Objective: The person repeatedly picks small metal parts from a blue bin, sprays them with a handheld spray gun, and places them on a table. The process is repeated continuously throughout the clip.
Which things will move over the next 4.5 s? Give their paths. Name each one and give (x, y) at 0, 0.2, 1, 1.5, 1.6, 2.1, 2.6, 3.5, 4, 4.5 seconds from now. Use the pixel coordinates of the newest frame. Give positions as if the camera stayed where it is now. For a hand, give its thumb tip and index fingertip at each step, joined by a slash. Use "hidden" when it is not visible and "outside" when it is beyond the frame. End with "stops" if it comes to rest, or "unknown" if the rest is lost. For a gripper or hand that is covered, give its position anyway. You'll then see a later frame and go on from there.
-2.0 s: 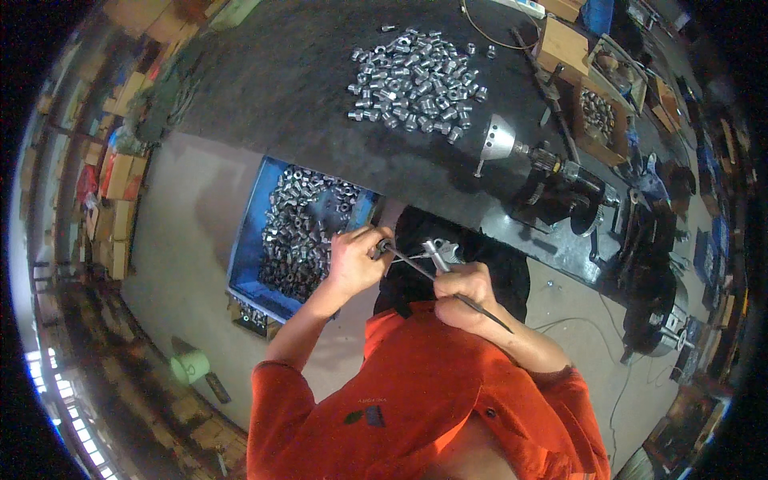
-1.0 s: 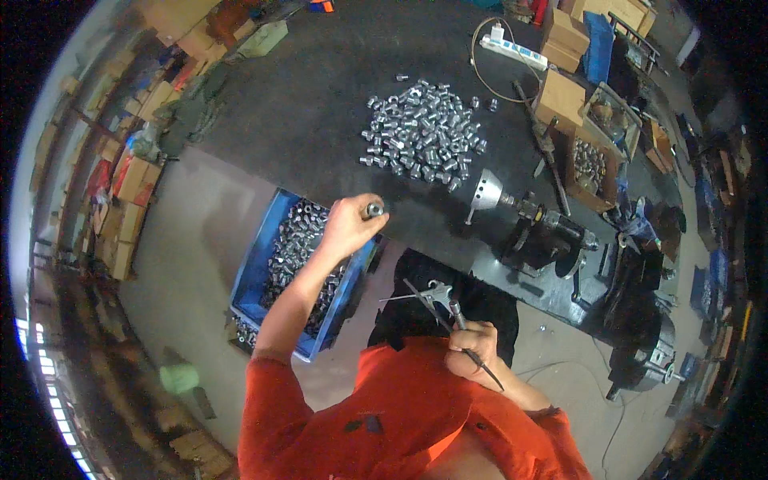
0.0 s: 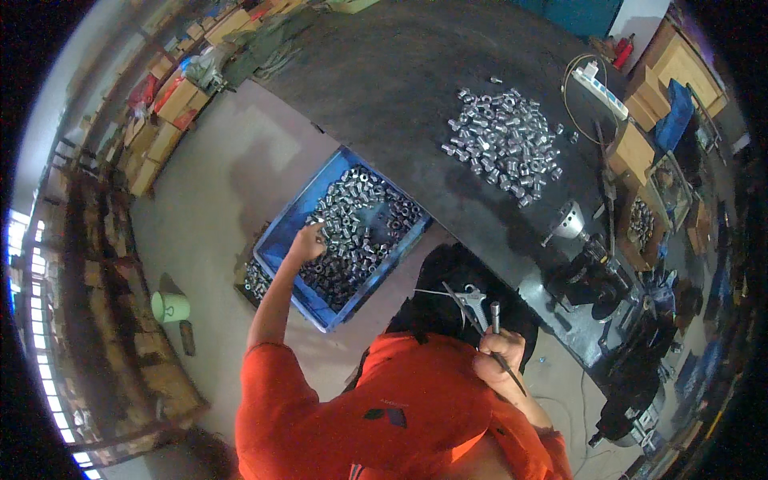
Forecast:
thin metal file and steel rod held together: (492, 336) (492, 334) (476, 324) (479, 324) (476, 323) (471, 331) (469, 328) (496, 340) (492, 338) (493, 326)
small silver metal fitting: hidden (321, 222) (349, 231) (375, 240) (382, 242) (448, 292) (463, 296) (443, 274) (428, 247) (440, 264)
left hand: (321, 238)/(324, 224) (324, 230)/(321, 220) (333, 215)/(327, 209) (350, 222)/(346, 216) (373, 235)/(376, 229) (445, 273)/(453, 296) (465, 306)/(472, 295) (444, 280)/(454, 266) (430, 256)/(435, 247) (441, 274)/(450, 259)
right hand: (483, 348)/(489, 354) (481, 346)/(487, 353) (465, 342)/(474, 349) (467, 347)/(477, 350) (464, 348)/(476, 351) (464, 354)/(474, 355) (463, 354)/(472, 354) (486, 354)/(500, 358) (477, 360)/(493, 364) (479, 349)/(496, 350)

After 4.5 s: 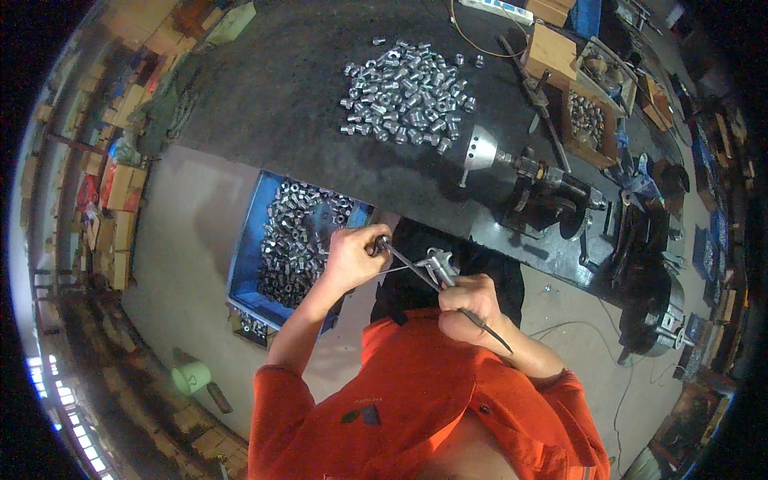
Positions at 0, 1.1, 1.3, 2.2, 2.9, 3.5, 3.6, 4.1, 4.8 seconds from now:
thin metal file and steel rod held together: (448, 288) (475, 291) (457, 293) (453, 288) (431, 295) (428, 299) (429, 296) (448, 297) (420, 282)
small silver metal fitting: (380, 244) (352, 129) hidden hidden hidden hidden hidden hidden hidden
small silver metal fitting: hidden hidden hidden (273, 224) (382, 266) (402, 272) (405, 269) (378, 251) (392, 259)
left hand: (386, 253)/(388, 235) (353, 138)/(347, 121) (277, 213)/(272, 207) (281, 233)/(275, 231) (375, 245)/(391, 263) (409, 279)/(415, 269) (409, 282)/(418, 261) (392, 257)/(390, 249) (392, 264)/(393, 250)
right hand: (442, 316)/(461, 311) (465, 306)/(475, 310) (452, 310)/(464, 313) (446, 302)/(454, 305) (430, 323)/(442, 317) (430, 327)/(441, 320) (431, 326)/(440, 320) (446, 325)/(456, 321) (423, 309)/(436, 306)

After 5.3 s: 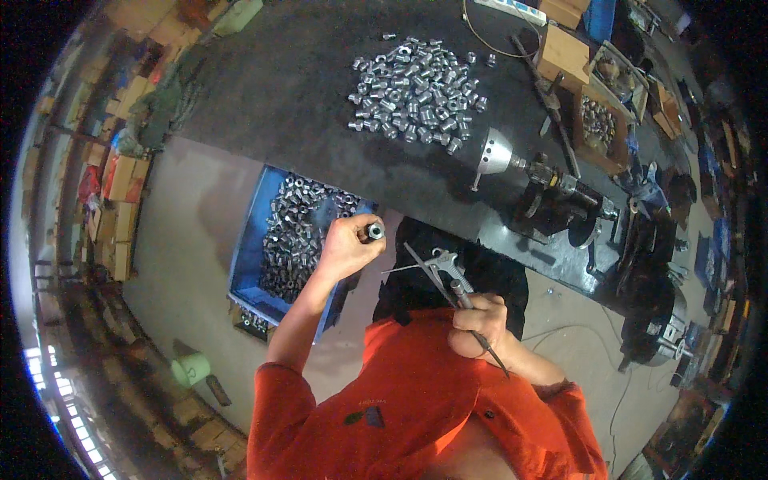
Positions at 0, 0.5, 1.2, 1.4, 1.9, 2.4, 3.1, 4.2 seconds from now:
thin metal file and steel rod held together: (461, 307) (471, 302) (473, 298) (462, 298) (464, 295) (440, 303) (431, 301) (466, 314)
small silver metal fitting: (373, 230) (382, 146) hidden hidden hidden hidden hidden hidden
small silver metal fitting: hidden hidden hidden hidden (276, 247) (349, 256) (402, 271) (388, 254)
left hand: (380, 239)/(380, 230) (387, 153)/(383, 144) (286, 201)/(282, 188) (279, 249)/(273, 240) (282, 254)/(274, 253) (335, 247)/(350, 244) (408, 270)/(410, 270) (388, 259)/(393, 244)
right hand: (457, 336)/(475, 334) (462, 320)/(474, 323) (466, 315)/(472, 318) (458, 313)/(467, 318) (457, 312)/(464, 316) (442, 324)/(451, 323) (434, 327)/(445, 323) (462, 334)/(478, 333)

